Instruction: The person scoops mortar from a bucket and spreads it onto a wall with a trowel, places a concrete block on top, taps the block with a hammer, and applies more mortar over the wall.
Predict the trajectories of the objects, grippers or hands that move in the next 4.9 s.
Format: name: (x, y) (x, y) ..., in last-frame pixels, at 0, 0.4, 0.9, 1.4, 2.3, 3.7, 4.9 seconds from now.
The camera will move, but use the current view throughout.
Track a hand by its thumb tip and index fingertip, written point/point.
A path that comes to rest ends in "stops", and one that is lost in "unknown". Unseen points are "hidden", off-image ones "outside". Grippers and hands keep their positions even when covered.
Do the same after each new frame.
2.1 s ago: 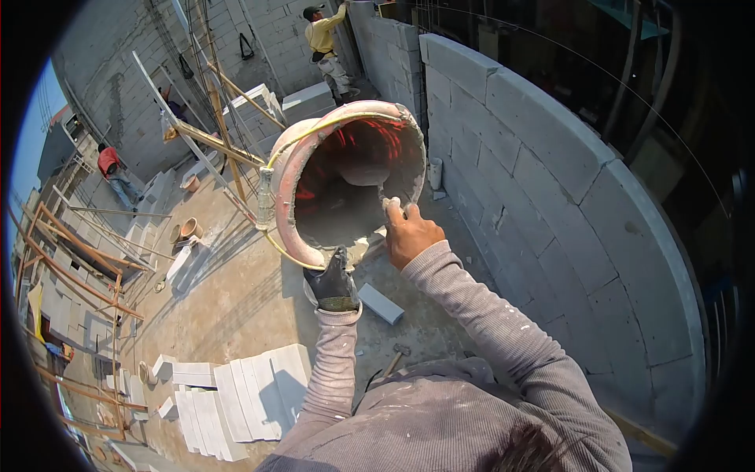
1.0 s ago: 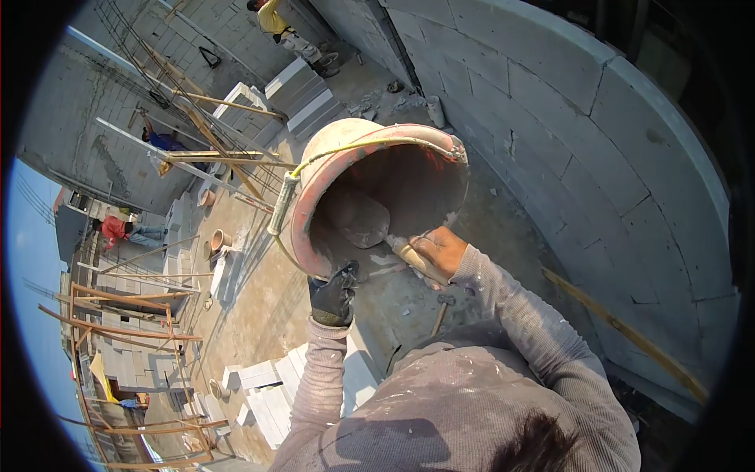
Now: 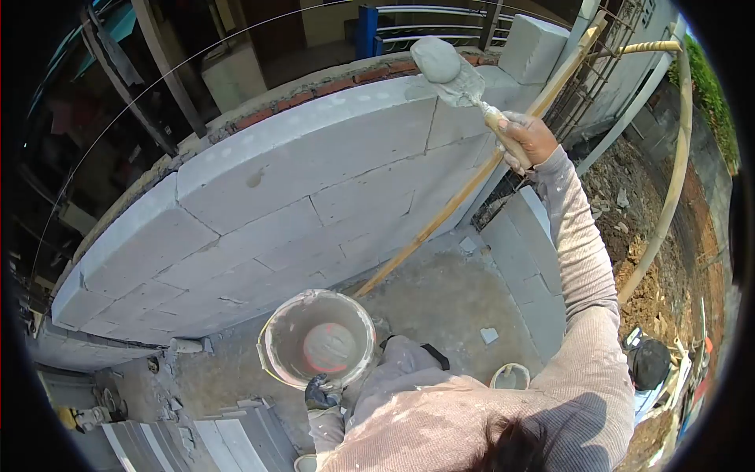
pink mortar bucket with yellow handle: (319, 341) (296, 311) (274, 299) (264, 317) (296, 307) (313, 310) (302, 305)
trowel with wooden handle: (470, 94) (426, 81) (350, 108) (325, 140) (430, 120) (357, 133) (366, 85)
left hand: (335, 383)/(325, 375) (310, 350)/(300, 341) (275, 339)/(269, 331) (259, 351)/(256, 341) (284, 342)/(283, 333) (293, 337)/(298, 332) (288, 327)/(293, 328)
right hand: (501, 120)/(491, 122) (463, 103)/(464, 86) (379, 151)/(377, 119) (341, 190)/(343, 161) (437, 168)/(448, 147) (358, 192)/(377, 189) (371, 158)/(386, 126)

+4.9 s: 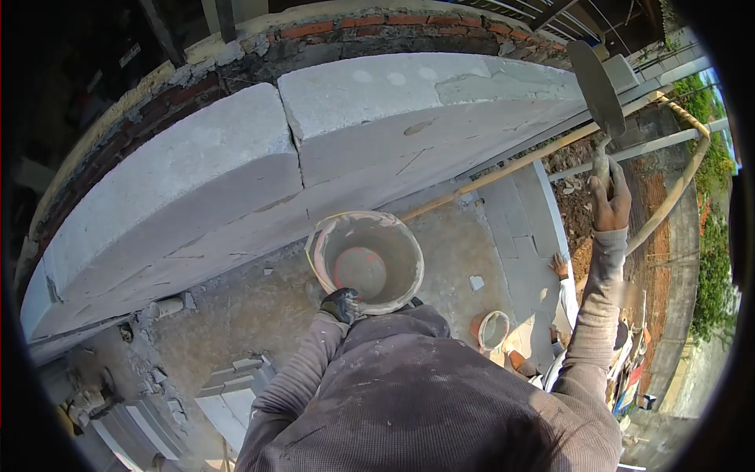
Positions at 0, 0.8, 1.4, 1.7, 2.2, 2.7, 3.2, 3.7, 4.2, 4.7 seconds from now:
pink mortar bucket with yellow handle: (367, 262) (453, 266) (486, 236) (496, 225) (529, 224) (534, 203) (513, 204) (529, 192) (521, 218) (503, 207)
trowel with wooden handle: (602, 116) (503, 287) (521, 234) (509, 261) (568, 243) (579, 249) (514, 245) (568, 275) (513, 276) (512, 262)
left hand: (352, 288)/(357, 288) (420, 286)/(420, 277) (438, 270)/(443, 266) (444, 262)/(449, 263) (467, 267)/(487, 256) (469, 247)/(488, 234) (446, 249)/(461, 221) (461, 219)/(460, 191) (467, 232)/(463, 219) (449, 250)/(456, 215)
right hand: (592, 177)/(601, 155) (514, 297)/(508, 302) (517, 287)/(527, 266) (508, 305)/(518, 282) (544, 293)/(563, 276) (561, 286)/(571, 279) (527, 276)/(506, 277) (555, 303)/(564, 297) (515, 311)/(496, 315) (523, 286)/(501, 286)

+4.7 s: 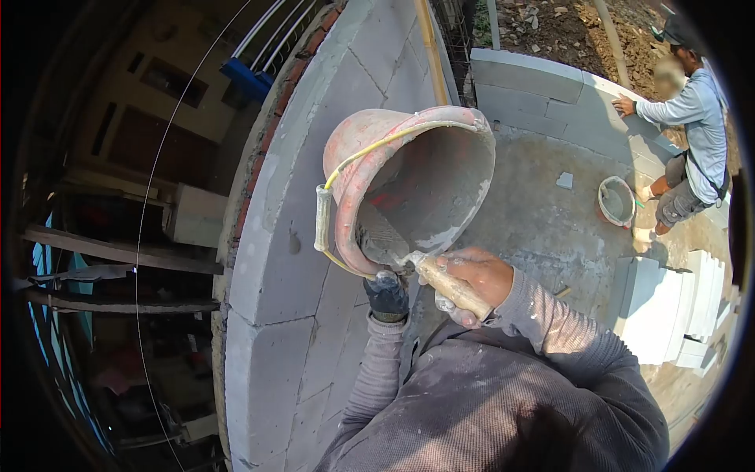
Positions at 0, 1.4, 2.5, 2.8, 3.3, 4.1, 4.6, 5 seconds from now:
pink mortar bucket with yellow handle: (407, 189) (421, 191) (426, 185) (456, 185) (440, 162) (476, 175) (458, 219) (442, 280)
trowel with wooden handle: (407, 257) (441, 263) (556, 264) (583, 218) (572, 280) (525, 226) (493, 267) (412, 189)
left hand: (402, 271)/(375, 248) (390, 237)/(388, 225) (427, 244)/(412, 228) (440, 237)/(434, 223) (433, 214)/(423, 208) (440, 189)/(429, 172) (442, 258)/(434, 249) (438, 312)/(431, 307)
right hand: (443, 261)/(430, 278) (466, 264)/(459, 279) (580, 299)/(582, 278) (590, 273)/(579, 265) (580, 310)/(587, 311) (561, 252)/(561, 228) (516, 295)/(518, 279) (457, 225)/(448, 206)

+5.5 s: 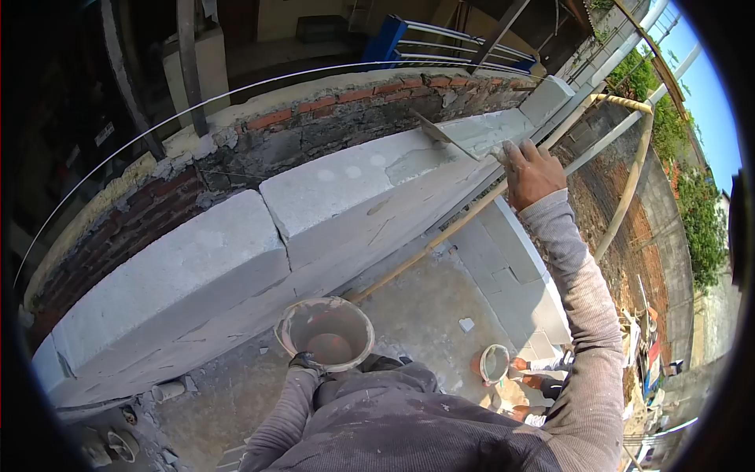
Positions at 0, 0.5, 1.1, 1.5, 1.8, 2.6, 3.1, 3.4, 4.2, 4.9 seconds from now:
pink mortar bucket with yellow handle: (327, 335) (303, 342) (317, 340) (323, 330) (341, 324) (337, 327) (347, 326) (348, 328) (367, 310) (444, 270)
trowel with wooden handle: (462, 145) (409, 187) (479, 154) (519, 137) (508, 133) (537, 134) (523, 146) (541, 119) (527, 136) (468, 305)
left hand: (324, 365)/(321, 357) (303, 371)/(298, 363) (313, 365)/(308, 361) (326, 354)/(318, 349) (342, 350)/(332, 345) (342, 348)/(332, 343) (349, 349)/(341, 344) (349, 351)/(340, 347) (367, 338)/(356, 329) (428, 299)/(424, 292)
right hand: (516, 165)/(512, 145) (473, 213)/(467, 189) (526, 184)/(522, 161) (551, 161)/(550, 144) (537, 156)/(539, 144) (559, 157)/(560, 146) (547, 170)/(551, 158) (558, 130)/(559, 134) (553, 149)/(549, 155) (484, 335)/(493, 327)

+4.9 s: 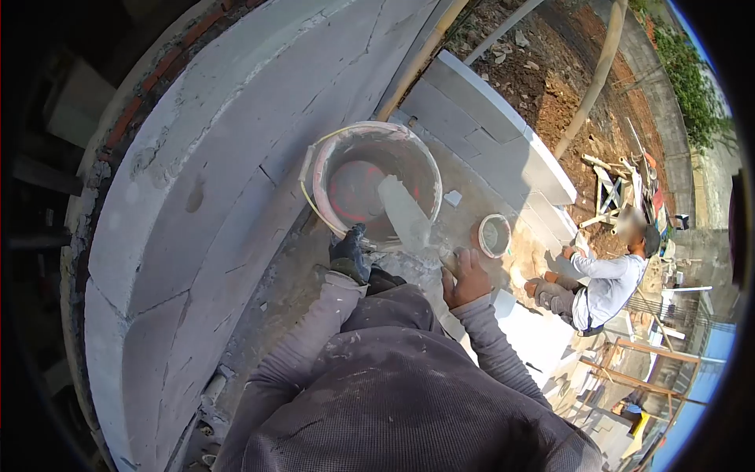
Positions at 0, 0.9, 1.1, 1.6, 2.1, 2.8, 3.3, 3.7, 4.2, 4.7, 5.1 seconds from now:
pink mortar bucket with yellow handle: (375, 184) (459, 193) (473, 201) (467, 205) (469, 199) (504, 183) (468, 175) (381, 171) (359, 214) (374, 202) (371, 208)
trowel with wooden handle: (415, 230) (510, 269) (497, 267) (446, 281) (441, 270) (456, 194) (448, 194) (453, 202) outside outside outside
left hand: (364, 230)/(359, 220) (416, 221)/(410, 215) (430, 218)/(423, 211) (439, 215)/(429, 200) (441, 221)/(429, 205) (460, 220)/(451, 222) (408, 216)/(407, 184) (341, 199)/(333, 188) (333, 234)/(332, 236) (354, 221)/(351, 221) (353, 229)/(351, 229)
right hand: (447, 268)/(457, 254) (513, 302)/(532, 285) (514, 294)/(528, 279) (453, 307)/(457, 299) (451, 304)/(446, 297) (456, 234)/(462, 231) (441, 219)/(446, 214) (453, 259)/(464, 245) (536, 8)/(535, 7) outside outside/(546, 1)

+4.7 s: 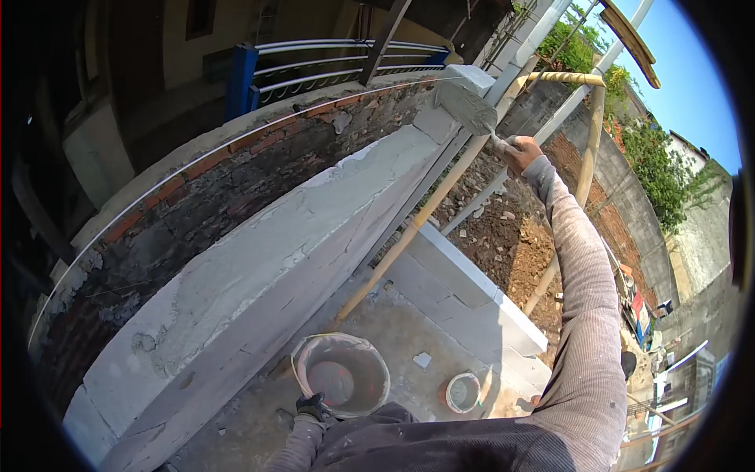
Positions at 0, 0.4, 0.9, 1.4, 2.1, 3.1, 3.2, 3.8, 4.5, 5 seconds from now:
pink mortar bucket with yellow handle: (341, 375) (338, 380) (329, 386) (333, 382) (422, 449) outside outside outside outside outside
trowel with wooden handle: (475, 117) (497, 156) (466, 145) (516, 281) outside outside outside outside outside outside
left hand: (320, 390)/(317, 388) (319, 396)/(316, 395) (311, 402)/(308, 399) (313, 397)/(310, 394) (385, 455)/(383, 449) outside outside outside outside outside
right hand: (501, 142)/(505, 151) (514, 182)/(518, 193) (487, 169)/(495, 169) (509, 323)/(510, 330) outside outside outside outside outside outside

